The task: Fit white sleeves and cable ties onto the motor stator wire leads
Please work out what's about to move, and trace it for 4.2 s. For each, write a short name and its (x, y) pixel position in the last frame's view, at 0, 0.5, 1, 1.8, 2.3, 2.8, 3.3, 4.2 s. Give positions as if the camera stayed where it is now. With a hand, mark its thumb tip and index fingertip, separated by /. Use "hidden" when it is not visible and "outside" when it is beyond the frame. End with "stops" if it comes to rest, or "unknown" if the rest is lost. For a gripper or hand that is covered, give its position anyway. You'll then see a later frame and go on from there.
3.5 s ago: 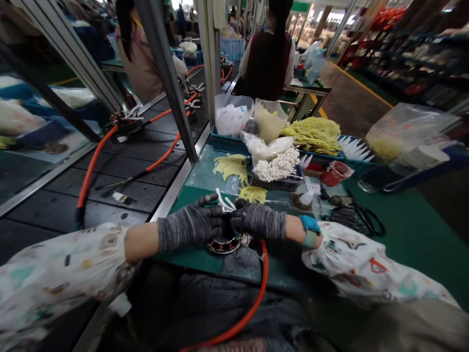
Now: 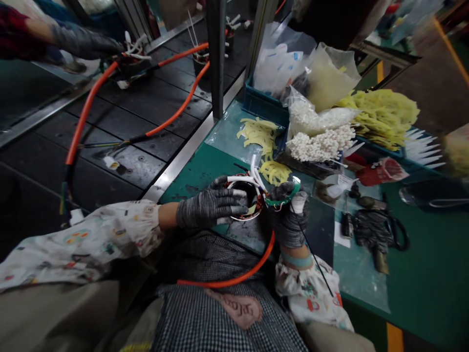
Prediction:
motor stator with orange cable: (243, 198) (241, 200) (244, 197) (241, 220) (250, 227) (249, 228) (257, 227) (251, 205)
curved green circuit board: hidden (246, 194) hidden hidden hidden hidden (250, 232) (248, 217)
left hand: (232, 219)/(247, 213) (231, 215)/(237, 219) (239, 208)/(257, 180) (233, 230)/(251, 201) (235, 233)/(259, 207) (240, 238)/(250, 208) (249, 231)/(263, 204) (251, 215)/(267, 180)

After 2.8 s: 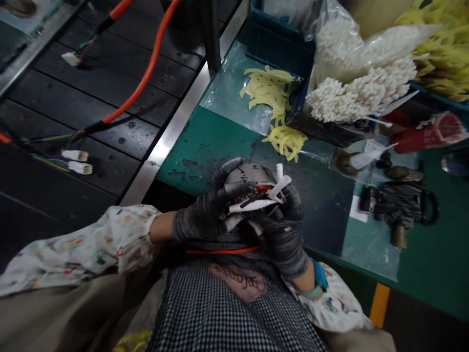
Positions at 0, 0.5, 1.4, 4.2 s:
motor stator with orange cable: (254, 202) (263, 201) (257, 179) (250, 171)
curved green circuit board: hidden (255, 209) (253, 193) (259, 183)
left hand: (244, 215)/(255, 184) (254, 208)/(271, 178) (257, 190)/(277, 149) (256, 190)/(251, 185)
right hand: (249, 211)/(274, 181) (270, 213)/(265, 202) (265, 192)/(257, 184) (299, 258)/(276, 233)

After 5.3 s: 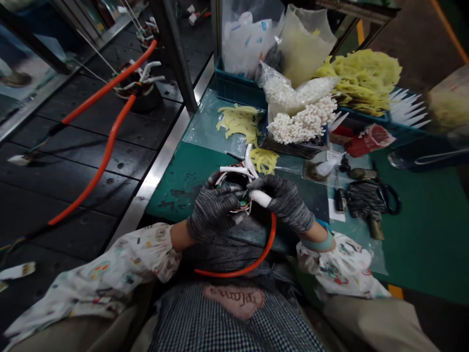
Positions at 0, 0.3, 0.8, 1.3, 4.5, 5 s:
curved green circuit board: (243, 202) (241, 204) (244, 202) (240, 203) (248, 193) (242, 192)
white cable tie: hidden hidden hidden hidden (245, 225) (238, 189)
left hand: (244, 206)/(242, 207) (245, 207)/(241, 207) (245, 206)/(248, 204) (222, 205)/(238, 205) (233, 212)/(230, 207) (232, 211)/(235, 207)
right hand: (246, 193)/(245, 191) (245, 197)/(243, 195) (245, 222)/(237, 224) (243, 183)/(246, 165) (272, 254)/(250, 246) (235, 202)/(240, 188)

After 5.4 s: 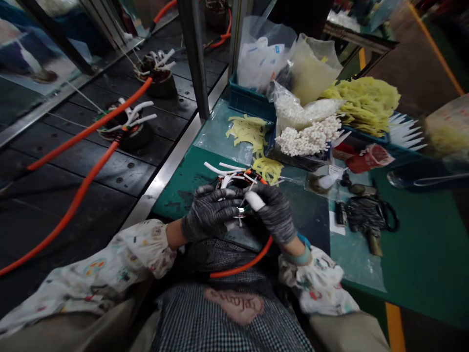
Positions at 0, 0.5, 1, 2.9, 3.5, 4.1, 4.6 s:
motor stator with orange cable: (236, 196) (237, 198) (238, 195) (236, 222) (257, 222) (276, 209) (275, 203)
curved green circuit board: (248, 198) (250, 198) (252, 198) (238, 225) (259, 225) (266, 219) (271, 215)
white cable tie: hidden hidden hidden (268, 228) (268, 237) (268, 247) (274, 243)
white cable tie: (241, 214) (242, 217) hidden (241, 258) (251, 255) hidden hidden
small white glue bottle: (327, 181) (327, 181) (327, 181) (255, 243) (277, 239) (297, 224) (309, 226)
left hand: (237, 217)/(240, 212) (237, 216)/(240, 212) (233, 217)/(239, 212) (230, 218)/(232, 194) (251, 216)/(264, 196) (278, 198)/(278, 183) (284, 194)/(280, 182)
right hand: (244, 195)/(239, 195) (246, 203)/(242, 203) (235, 225)/(234, 224) (247, 241)/(248, 227) (267, 238)/(265, 228) (287, 222)/(286, 214) (303, 223)/(301, 217)

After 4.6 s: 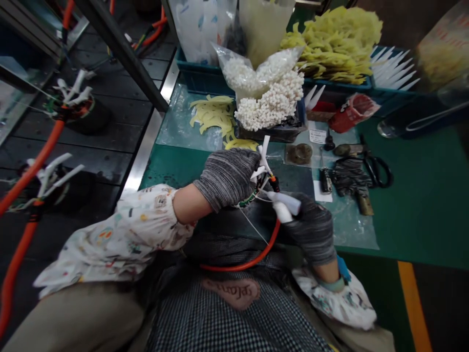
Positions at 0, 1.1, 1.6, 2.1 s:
motor stator with orange cable: (251, 186) (232, 198) (234, 193) (235, 192)
curved green circuit board: (248, 199) (232, 205) (234, 203) (237, 205)
white cable tie: (254, 226) (242, 211) (248, 217) (256, 223)
white cable tie: hidden (208, 240) (207, 238) (221, 235)
small white glue bottle: (286, 202) (305, 151) stops
left hand: (256, 175)/(253, 162) (230, 197)/(230, 165) (231, 199)/(233, 167) (228, 194)/(239, 165)
right hand: (280, 201)/(280, 194) (247, 214)/(241, 208) (248, 211)/(246, 206) (367, 180)/(369, 173)

